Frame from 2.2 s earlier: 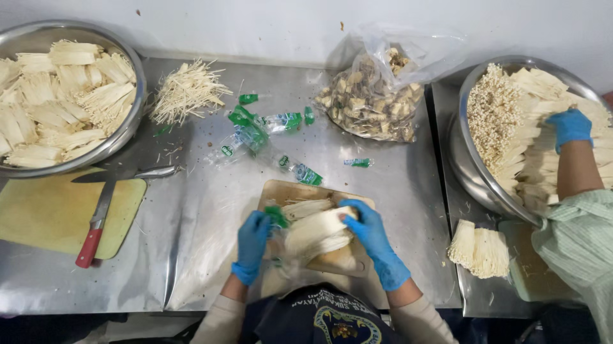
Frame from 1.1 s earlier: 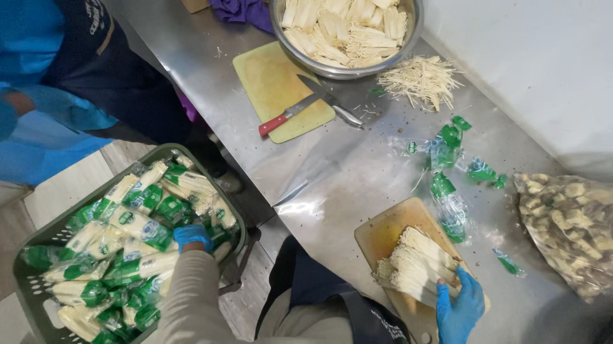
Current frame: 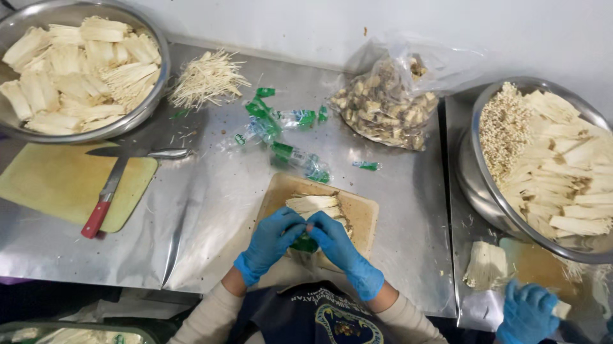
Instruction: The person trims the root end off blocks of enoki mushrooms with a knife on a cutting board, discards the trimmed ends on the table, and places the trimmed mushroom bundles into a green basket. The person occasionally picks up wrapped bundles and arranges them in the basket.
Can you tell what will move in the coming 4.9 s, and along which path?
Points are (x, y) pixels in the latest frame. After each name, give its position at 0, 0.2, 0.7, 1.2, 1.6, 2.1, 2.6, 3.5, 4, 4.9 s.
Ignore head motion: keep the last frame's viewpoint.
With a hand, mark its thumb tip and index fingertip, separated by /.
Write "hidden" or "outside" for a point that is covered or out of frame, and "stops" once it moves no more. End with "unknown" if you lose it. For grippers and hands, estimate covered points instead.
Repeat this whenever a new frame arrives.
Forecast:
steel-handled knife: (139, 153) (139, 153) (139, 153) (139, 153) (139, 153) (139, 153) (158, 137) (363, 277) (382, 263) (362, 258)
enoki bundle: (304, 248) (310, 247) (306, 240) (309, 266) (318, 252) (316, 243) (324, 246) (321, 252) (320, 248) (346, 247)
green and clear plastic wrapper: (305, 244) (310, 240) (295, 232) (313, 244) (298, 234) (264, 120) hidden hidden hidden hidden
left hand: (301, 229)/(302, 224) (309, 233)/(312, 230) (281, 213)/(286, 211) (311, 230)/(315, 233) (289, 217)/(291, 221) (254, 122)/(257, 102) (194, 118)/(195, 111) (344, 274)/(354, 256) (337, 258)/(334, 240) (360, 254)/(357, 232)
right hand: (307, 228)/(307, 229) (322, 234)/(324, 233) (390, 168)/(411, 152) (327, 235)/(321, 226) (335, 240)/(334, 227) (337, 236)/(340, 225) (343, 210)/(346, 205) (369, 259)/(361, 250) (377, 282)/(383, 275) (368, 279)/(373, 274)

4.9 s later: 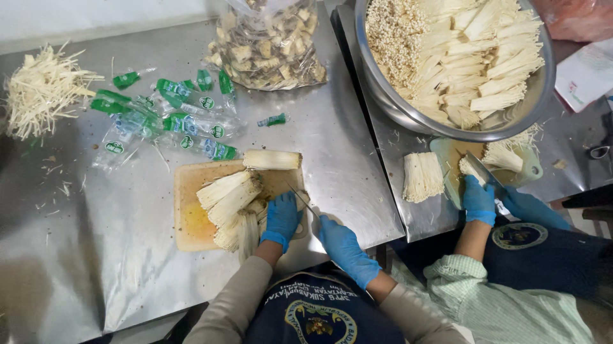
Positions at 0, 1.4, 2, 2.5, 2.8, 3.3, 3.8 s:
steel-handled knife: (311, 210) (290, 198) (294, 199) (290, 200) (290, 201) (291, 201) (310, 186)
enoki bundle: (249, 234) (237, 244) (280, 203) (281, 207) (238, 216) (181, 237) (123, 258)
enoki bundle: (285, 208) (121, 263) (121, 263) (121, 263) hidden hidden hidden
enoki bundle: (272, 160) (272, 160) (272, 160) (272, 160) (272, 160) (272, 160) (281, 142)
left hand: (303, 208)/(293, 188) (243, 246)/(218, 236) (292, 226)/(287, 206) (294, 222)/(287, 207) (248, 228)/(232, 220) (147, 220)/(95, 201) (286, 155)/(283, 124)
right hand: (318, 228)/(323, 221) (307, 218)/(311, 217) (310, 225)/(310, 214) (302, 221)/(304, 213) (308, 225)/(307, 216) (306, 225)/(307, 212) (318, 205)/(319, 201)

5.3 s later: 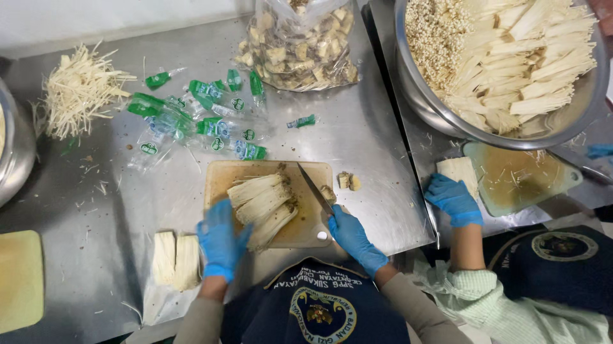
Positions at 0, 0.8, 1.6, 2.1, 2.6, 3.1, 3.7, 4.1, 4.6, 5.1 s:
steel-handled knife: (318, 193) (343, 173) (329, 193) (326, 183) (316, 187) (317, 193) (317, 197) (319, 186) (319, 192) (286, 167)
enoki bundle: (263, 204) (250, 198) (308, 194) (185, 228) (176, 258) (176, 258) (176, 258) hidden hidden hidden
enoki bundle: (255, 188) (255, 188) (255, 188) (255, 188) (249, 187) (298, 196) (267, 195) (166, 246) (167, 251) hidden
enoki bundle: (272, 226) (272, 226) (272, 226) (272, 226) (272, 226) (272, 226) (272, 226) (272, 226) (265, 228) (222, 251)
left hand: (251, 226)/(227, 202) (260, 204)/(258, 190) (320, 199)/(309, 179) (209, 225)/(184, 219) (272, 189)/(266, 162) (309, 193)/(309, 186) (291, 188)/(277, 179) (185, 225)/(154, 209) (278, 234)/(267, 210) (221, 235)/(237, 218)
right hand: (328, 215)/(331, 209) (349, 194)/(353, 190) (331, 204)/(331, 198) (333, 205)/(337, 203) (326, 212)/(328, 202) (331, 221)/(331, 208) (327, 221)/(329, 207) (329, 212)/(333, 204) (327, 219)/(330, 208) (306, 194)/(303, 177)

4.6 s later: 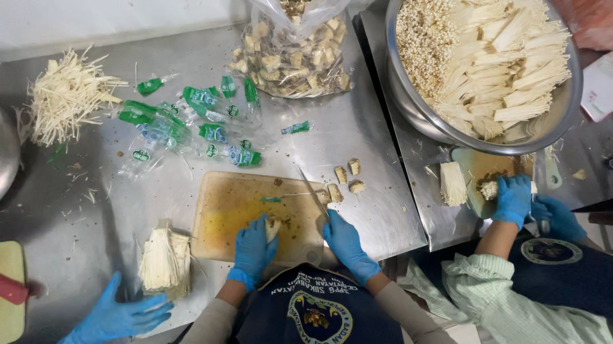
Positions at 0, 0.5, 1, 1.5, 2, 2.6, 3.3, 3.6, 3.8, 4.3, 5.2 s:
steel-handled knife: (316, 196) (283, 172) (118, 99) (280, 200) (307, 192) (277, 211) (289, 193) (277, 199) (298, 206) stops
enoki bundle: (265, 232) (225, 256) (220, 256) (211, 253) (266, 230) (265, 230) (146, 268) (127, 284) stops
enoki bundle: hidden hidden hidden hidden hidden hidden hidden hidden hidden outside (249, 244)
green and clear plastic wrapper: hidden hidden hidden hidden hidden hidden hidden hidden hidden outside (249, 244)
left hand: (275, 238)/(264, 215) (219, 241)/(234, 223) (223, 236)/(232, 229) (226, 231)/(212, 218) (286, 221)/(274, 210) (289, 219)/(278, 209) (148, 234)/(116, 237) outside outside outside (243, 242)/(240, 240)
right hand: (324, 222)/(326, 211) (302, 199)/(299, 181) (175, 158)/(176, 142) (296, 211)/(294, 200) (322, 213)/(322, 199) (294, 224)/(292, 221) (312, 204)/(311, 191) (274, 215)/(268, 199) (267, 223)/(259, 204) (258, 238)/(243, 225) (255, 233)/(252, 229)

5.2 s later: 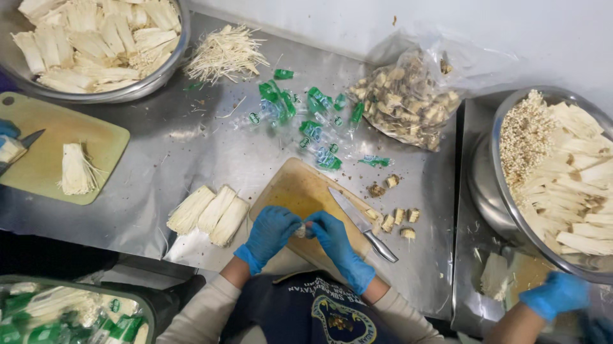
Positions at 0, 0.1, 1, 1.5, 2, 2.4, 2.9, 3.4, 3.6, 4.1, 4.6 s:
enoki bundle: (301, 231) (304, 230) (312, 231) (306, 244) (319, 234) (319, 233) (324, 214) (350, 198) (359, 210) (327, 216) (332, 218)
green and clear plastic wrapper: (301, 231) (303, 230) (308, 236) (300, 252) (312, 249) (312, 250) (324, 241) (314, 219) (288, 166) (264, 156) (264, 156)
left hand: (300, 226)/(298, 223) (300, 226)/(298, 224) (309, 220)/(310, 221) (313, 210)/(304, 203) (328, 208)/(329, 204) (319, 214)/(323, 210) (299, 213)/(307, 214) (316, 227)/(321, 220) (290, 180)/(281, 158) (128, 307)/(89, 304) (150, 321)/(117, 319)
right hand: (308, 225)/(307, 221) (308, 226)/(306, 219) (337, 227)/(332, 218) (305, 219)/(308, 207) (312, 208)/(319, 208) (323, 212)/(324, 209) (317, 218)/(330, 207) (357, 195)/(351, 191) (359, 201)/(353, 192) (326, 231)/(325, 214) (328, 239)/(325, 227)

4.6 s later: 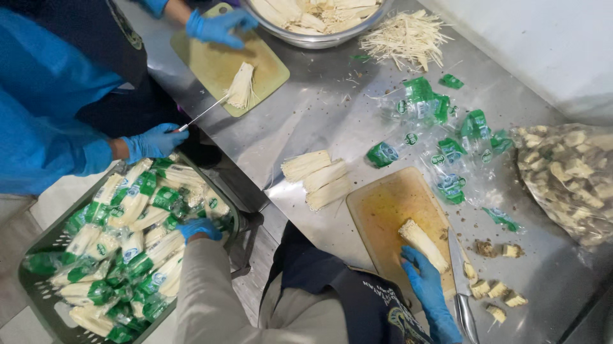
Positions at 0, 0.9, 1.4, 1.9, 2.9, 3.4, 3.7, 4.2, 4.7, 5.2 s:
enoki bundle: hidden (388, 249) (389, 255) (387, 241) (385, 258) (387, 261) (401, 261) (417, 262) (405, 261) (405, 261)
green and clear plastic wrapper: hidden (379, 242) (380, 249) (374, 237) (380, 247) (382, 252) (402, 252) (382, 180) (440, 182) (440, 182)
left hand: (229, 230)/(208, 213) (391, 244)/(399, 234) (384, 247)/(391, 246) (372, 230)/(377, 230) (392, 233)/(395, 233) (398, 238)/(399, 237) (384, 263)/(393, 252) (359, 170)/(364, 164) (292, 155)/(292, 144) (217, 224)/(203, 205)
right hand: (404, 261)/(406, 248) (402, 240)/(398, 236) (398, 253)/(395, 250) (503, 267)/(548, 270) (389, 249)/(393, 234) (394, 258)/(393, 243) (432, 257)/(427, 248) (446, 280)/(441, 274) (436, 288)/(456, 288) (419, 271)/(425, 259)

